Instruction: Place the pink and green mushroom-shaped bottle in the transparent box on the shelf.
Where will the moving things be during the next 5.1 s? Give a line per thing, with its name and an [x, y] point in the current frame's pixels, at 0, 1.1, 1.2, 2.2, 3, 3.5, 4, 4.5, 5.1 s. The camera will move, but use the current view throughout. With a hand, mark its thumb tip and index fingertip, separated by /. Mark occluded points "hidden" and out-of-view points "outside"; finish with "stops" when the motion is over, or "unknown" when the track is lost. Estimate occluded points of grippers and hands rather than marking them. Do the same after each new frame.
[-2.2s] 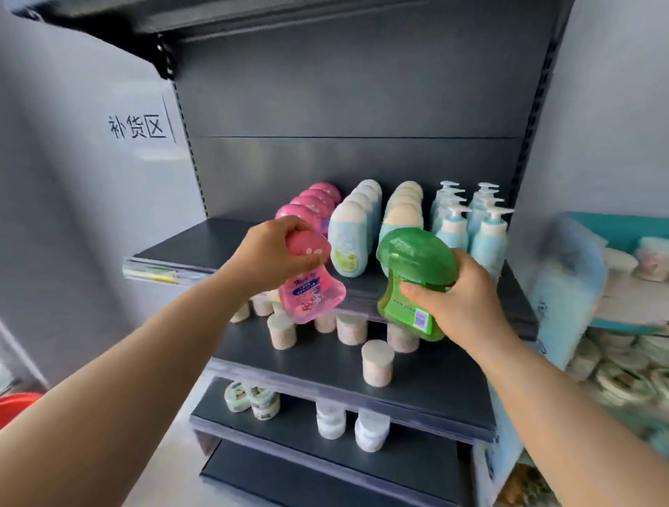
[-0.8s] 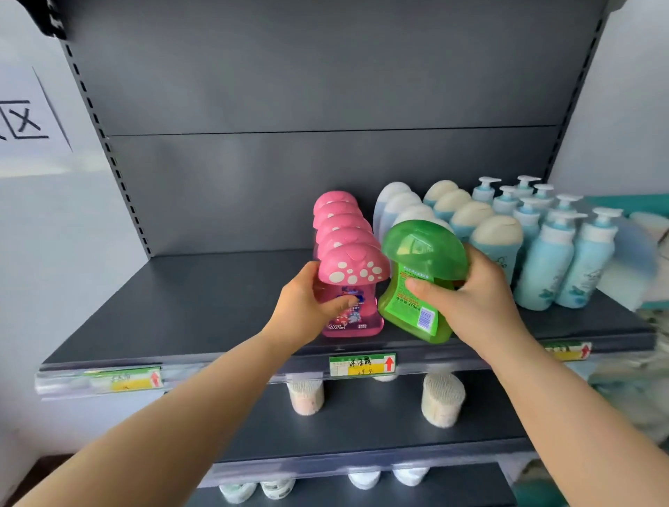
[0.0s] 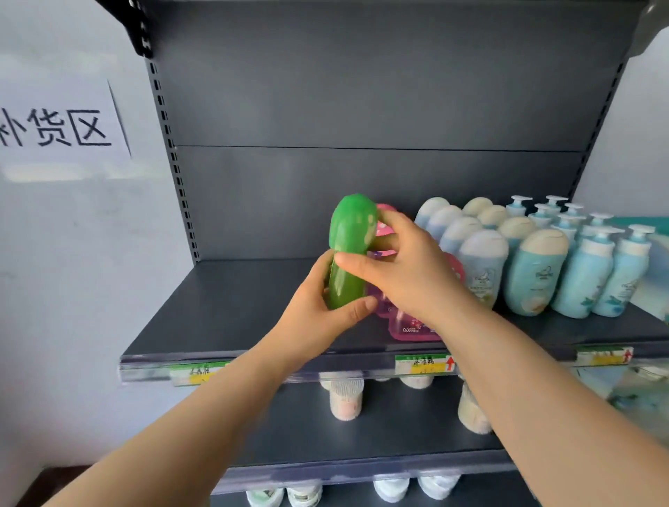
green mushroom-shaped bottle: [350, 251] [335, 240] [337, 240] [340, 229] stops
left hand: [376, 300]/[363, 256] [336, 253]/[331, 243] [337, 252]/[330, 243] [386, 252]/[383, 236] [530, 248]/[518, 211] outside outside outside outside
right hand: [332, 257]/[358, 217] [373, 236]/[394, 227] [373, 235]/[395, 225] [419, 232]/[425, 220] [542, 259]/[556, 217] outside outside outside outside

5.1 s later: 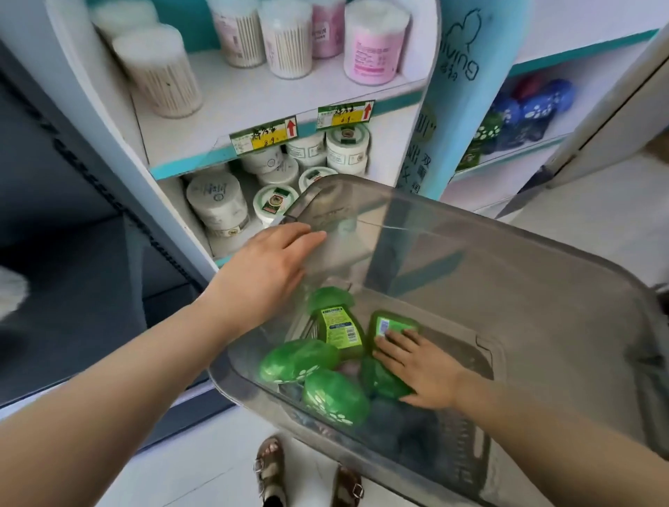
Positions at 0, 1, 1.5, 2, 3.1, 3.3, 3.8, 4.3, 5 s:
green mushroom-shaped bottle: [389, 355] [317, 203] [312, 207] [315, 210] hidden hidden hidden hidden outside
green mushroom-shaped bottle: [337, 322] [331, 313] [343, 307] [432, 273] hidden hidden hidden hidden hidden
left hand: [295, 273]/[314, 234] [329, 218]/[294, 180] [327, 222]/[287, 182] [330, 222]/[294, 183] unknown
right hand: [411, 419]/[386, 363] [334, 314]/[334, 275] [351, 328]/[346, 283] [409, 269]/[414, 227] unknown

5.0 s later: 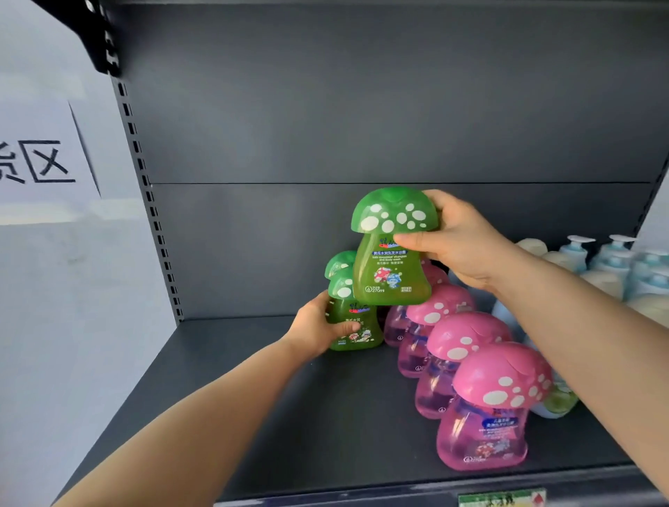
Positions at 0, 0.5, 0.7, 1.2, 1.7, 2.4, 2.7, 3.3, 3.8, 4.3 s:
green mushroom-shaped bottle: [353, 312] [354, 282] stops
green mushroom-shaped bottle: [392, 246] [371, 269] [368, 308] [366, 330] [374, 327] stops
left hand: [360, 327]/[345, 300] [372, 304]/[357, 274] [367, 334]/[357, 300] [365, 356]/[352, 323] [360, 290]/[345, 273] outside outside outside outside outside
right hand: [392, 245]/[399, 206] [372, 264]/[374, 227] [376, 295]/[361, 245] [379, 309]/[360, 278] [406, 272]/[397, 234] outside outside outside outside outside

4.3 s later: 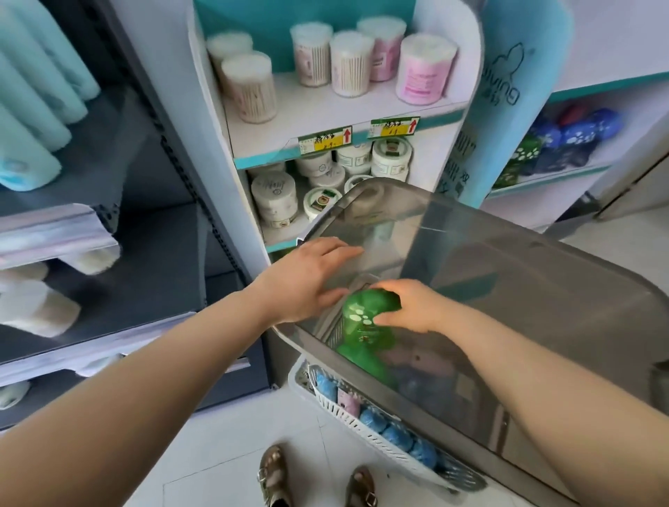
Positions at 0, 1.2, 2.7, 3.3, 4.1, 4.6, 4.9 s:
green mushroom-shaped bottle: [369, 317] [354, 248] hidden outside outside outside outside
green mushroom-shaped bottle: [366, 362] [395, 329] outside hidden outside outside outside
left hand: [346, 289]/[358, 245] [362, 248]/[346, 202] unknown
right hand: [374, 322]/[365, 290] [392, 333]/[383, 295] unknown

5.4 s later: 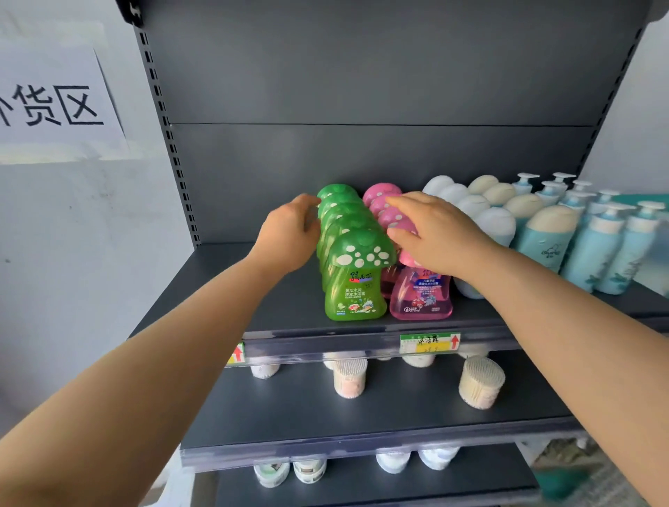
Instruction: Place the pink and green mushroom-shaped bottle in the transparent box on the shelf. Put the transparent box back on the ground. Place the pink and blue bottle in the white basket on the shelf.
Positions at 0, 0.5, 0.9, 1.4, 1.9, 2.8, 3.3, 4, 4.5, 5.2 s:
left hand: [314, 218]/[316, 198] [597, 244]/[593, 194] outside outside outside outside outside outside outside outside
right hand: [388, 228]/[389, 202] [660, 273]/[658, 214] outside outside outside unknown

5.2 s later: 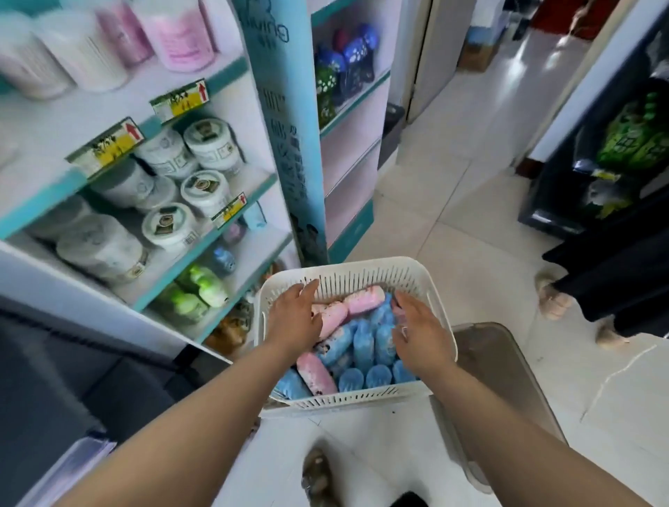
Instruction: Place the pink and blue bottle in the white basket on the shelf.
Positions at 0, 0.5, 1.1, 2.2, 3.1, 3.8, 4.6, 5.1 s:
left hand: [318, 312]/[313, 279] [299, 344]/[297, 320] [314, 356]/[312, 348] unknown
right hand: [393, 328]/[397, 291] [335, 328]/[319, 303] [327, 333]/[313, 310] unknown

